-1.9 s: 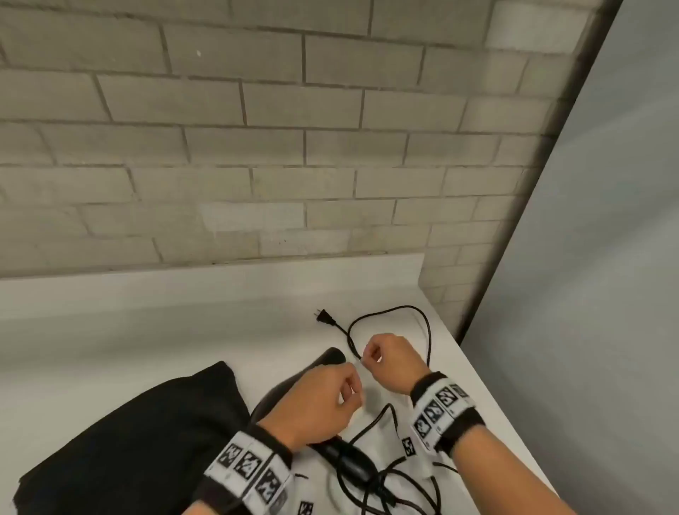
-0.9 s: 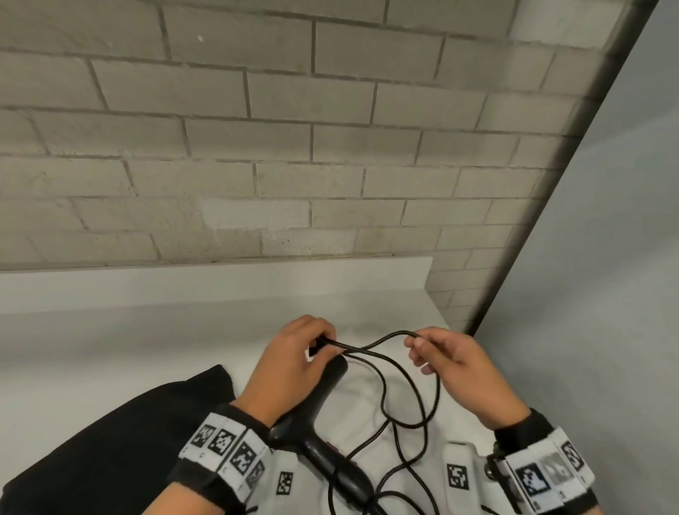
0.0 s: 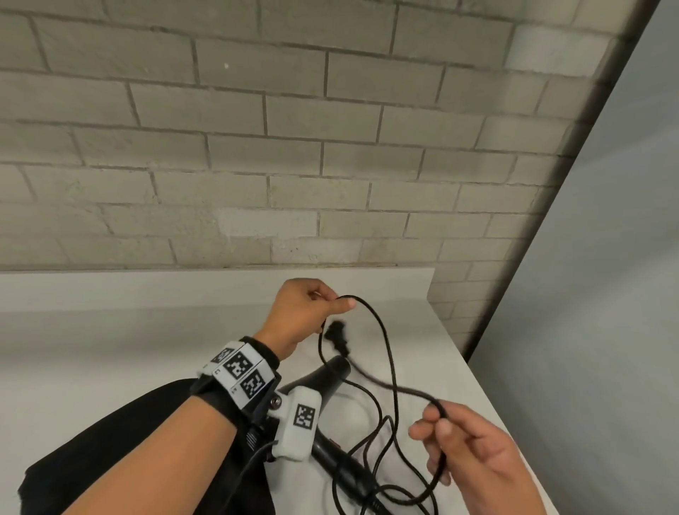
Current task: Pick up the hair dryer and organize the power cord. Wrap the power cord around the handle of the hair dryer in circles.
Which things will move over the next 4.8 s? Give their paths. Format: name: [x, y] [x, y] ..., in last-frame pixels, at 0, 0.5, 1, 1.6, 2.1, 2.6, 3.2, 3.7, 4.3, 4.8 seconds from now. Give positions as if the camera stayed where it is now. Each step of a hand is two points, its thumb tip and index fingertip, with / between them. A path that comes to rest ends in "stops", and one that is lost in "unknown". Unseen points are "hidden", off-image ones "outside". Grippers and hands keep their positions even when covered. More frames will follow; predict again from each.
black hair dryer: [316, 389] [316, 389] [316, 389] [298, 419] [296, 408] [259, 497] [225, 514] [221, 501] [212, 500] outside
black power cord: [393, 409] [453, 395] [391, 425] [422, 441] [429, 448] [397, 445] [385, 421] [367, 454] [350, 427] [303, 442]
left hand: [355, 301]/[336, 305] [421, 363]/[429, 339] outside/[370, 503] outside/[369, 462] [345, 464]/[361, 423] [304, 459]/[302, 417] [279, 399]/[274, 431] [148, 334]/[143, 364] [182, 345]/[219, 350] [219, 359]/[259, 363]
right hand: [435, 439]/[418, 416] [386, 355]/[381, 339] [372, 374]/[374, 362] [475, 431]/[459, 449] [466, 441]/[482, 428] [386, 504]/[426, 410] [392, 412]/[413, 428] [369, 468]/[393, 483] [356, 512]/[345, 505] [346, 427]/[339, 418]

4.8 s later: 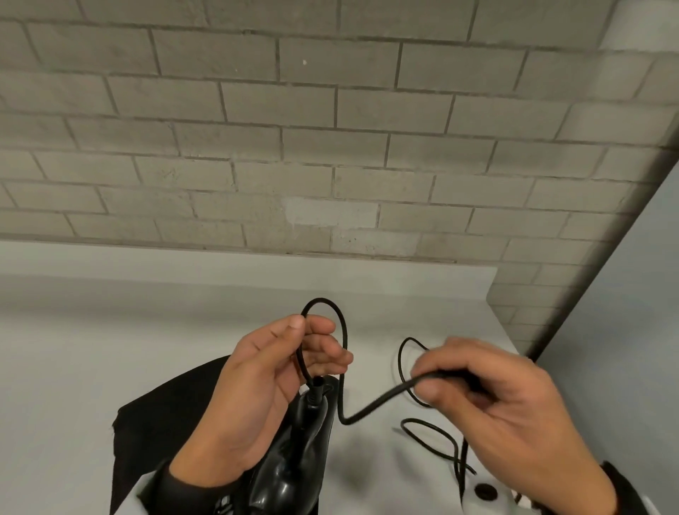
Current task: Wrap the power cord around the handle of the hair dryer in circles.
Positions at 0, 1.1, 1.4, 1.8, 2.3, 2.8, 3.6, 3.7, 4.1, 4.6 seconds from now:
black hair dryer: [297, 454] [310, 466] [311, 464] hidden hidden hidden [334, 447] [329, 456] [323, 460] [317, 470]
black power cord: [377, 406] [374, 367] [372, 364] hidden hidden hidden [370, 365] [373, 367] [374, 369] [373, 377]
left hand: [299, 324]/[334, 333] [323, 346]/[344, 377] [333, 361]/[345, 370] unknown
right hand: [423, 392]/[414, 386] [361, 324]/[345, 316] [357, 332]/[348, 311] unknown

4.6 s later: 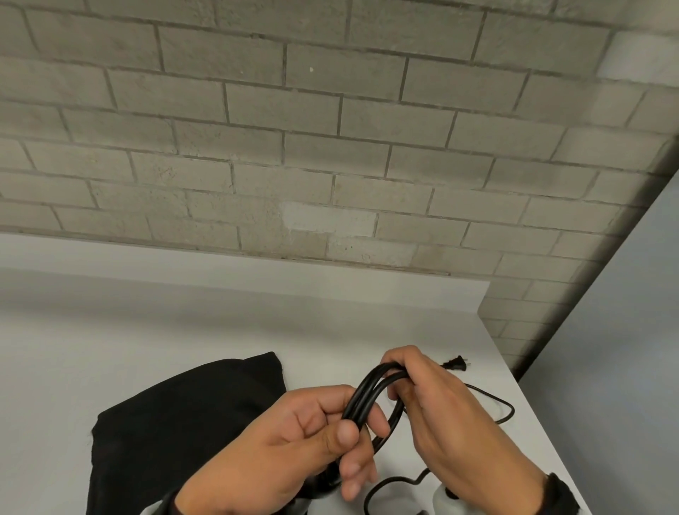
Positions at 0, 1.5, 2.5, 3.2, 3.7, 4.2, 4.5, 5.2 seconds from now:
black hair dryer: [314, 488] [305, 452] [319, 466] [320, 488] [312, 501] [307, 499] [300, 495] [255, 454]
black power cord: [373, 391] [328, 357] [346, 363] [375, 394] [379, 414] [375, 428] [382, 414] [376, 407]
left hand: [363, 418]/[386, 423] [282, 362]/[293, 352] [336, 379]/[349, 387] [367, 413]/[382, 428] [370, 435]/[388, 438] [367, 448]/[379, 449] [358, 426]/[374, 434] [344, 414]/[349, 441]
right hand: [399, 387]/[376, 387] [442, 468]/[435, 463] [419, 436]/[411, 441] [403, 391]/[393, 378] [400, 392]/[381, 384] [393, 420]/[371, 410] [400, 404]/[387, 397] [396, 407]/[376, 409]

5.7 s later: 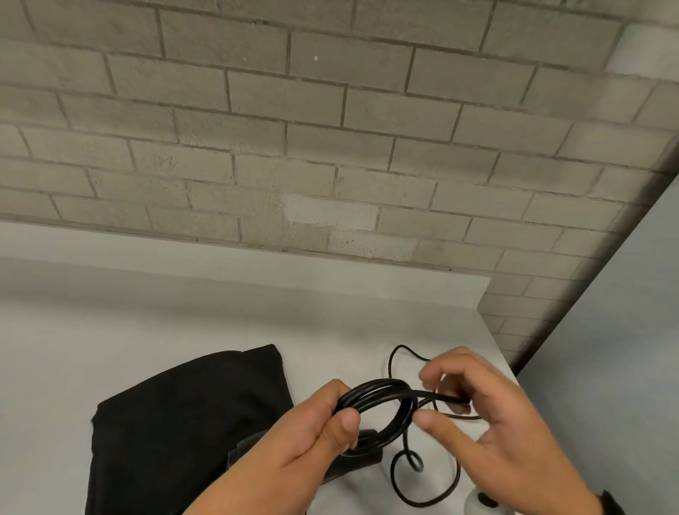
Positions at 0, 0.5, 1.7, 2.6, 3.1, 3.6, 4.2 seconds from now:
black power cord: [380, 406] [380, 424] [378, 405] [360, 365] [341, 355] [318, 331] [316, 331]
left hand: [359, 416]/[359, 430] [378, 449]/[372, 443] [369, 390]/[368, 380] [340, 360]/[348, 361] [321, 334]/[328, 341] [291, 312]/[304, 325] [292, 312]/[303, 326]
right hand: [419, 419]/[421, 391] [376, 364]/[370, 369] [377, 424]/[370, 417] [337, 416]/[339, 433] [351, 393]/[341, 398] [371, 437]/[349, 477] [466, 446]/[462, 465]

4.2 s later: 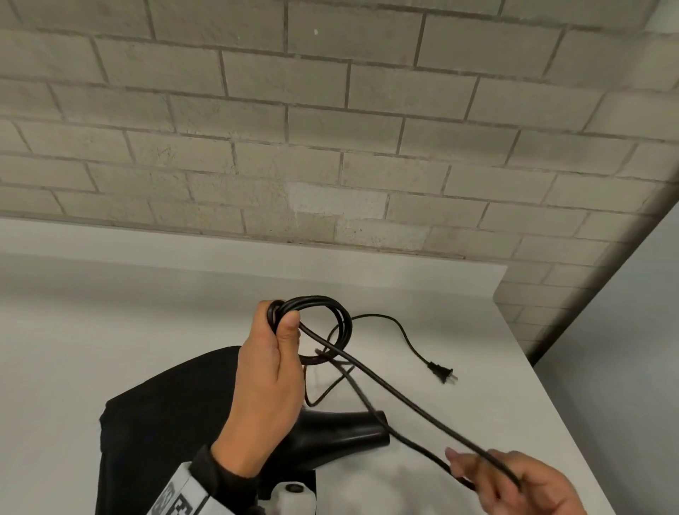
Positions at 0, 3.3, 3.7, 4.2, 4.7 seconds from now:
black power cord: [320, 332] [322, 335] [324, 340] [338, 351] [358, 366]
left hand: [292, 315]/[306, 328] [301, 321]/[312, 330] [309, 325]/[320, 340] [356, 380]/[346, 356] [348, 367]/[346, 381]
right hand: [484, 453]/[480, 474] [387, 448]/[395, 429] [344, 403]/[335, 384] [356, 340]/[345, 343] [354, 316]/[344, 326]

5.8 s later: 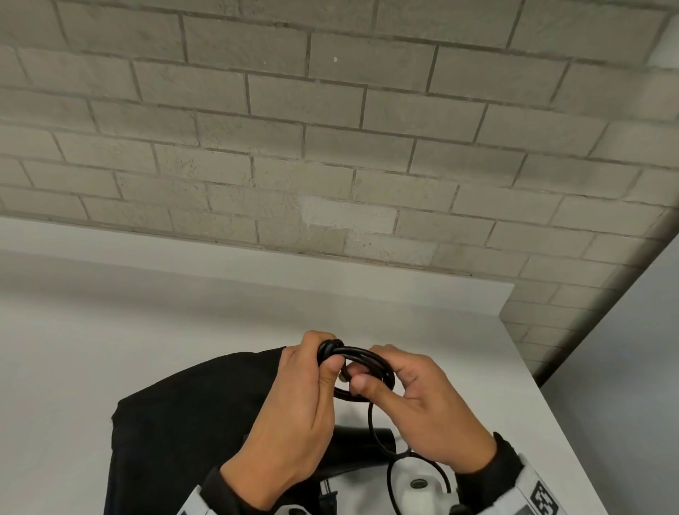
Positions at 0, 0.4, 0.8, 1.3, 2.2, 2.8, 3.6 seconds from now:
black power cord: [359, 367] [370, 373] [367, 364] [365, 369] [358, 361] [336, 341] [339, 348]
left hand: [340, 362]/[352, 363] [358, 376]/[375, 353] [353, 370]/[363, 349] [353, 367]/[358, 353] [337, 344]/[348, 328] [318, 326]/[325, 322] [324, 327]/[330, 323]
right hand: [353, 377]/[344, 380] [364, 375]/[351, 386] [365, 390]/[369, 377] [369, 370]/[366, 407] [389, 380]/[368, 378] [390, 489]/[404, 500] [538, 429]/[471, 423]

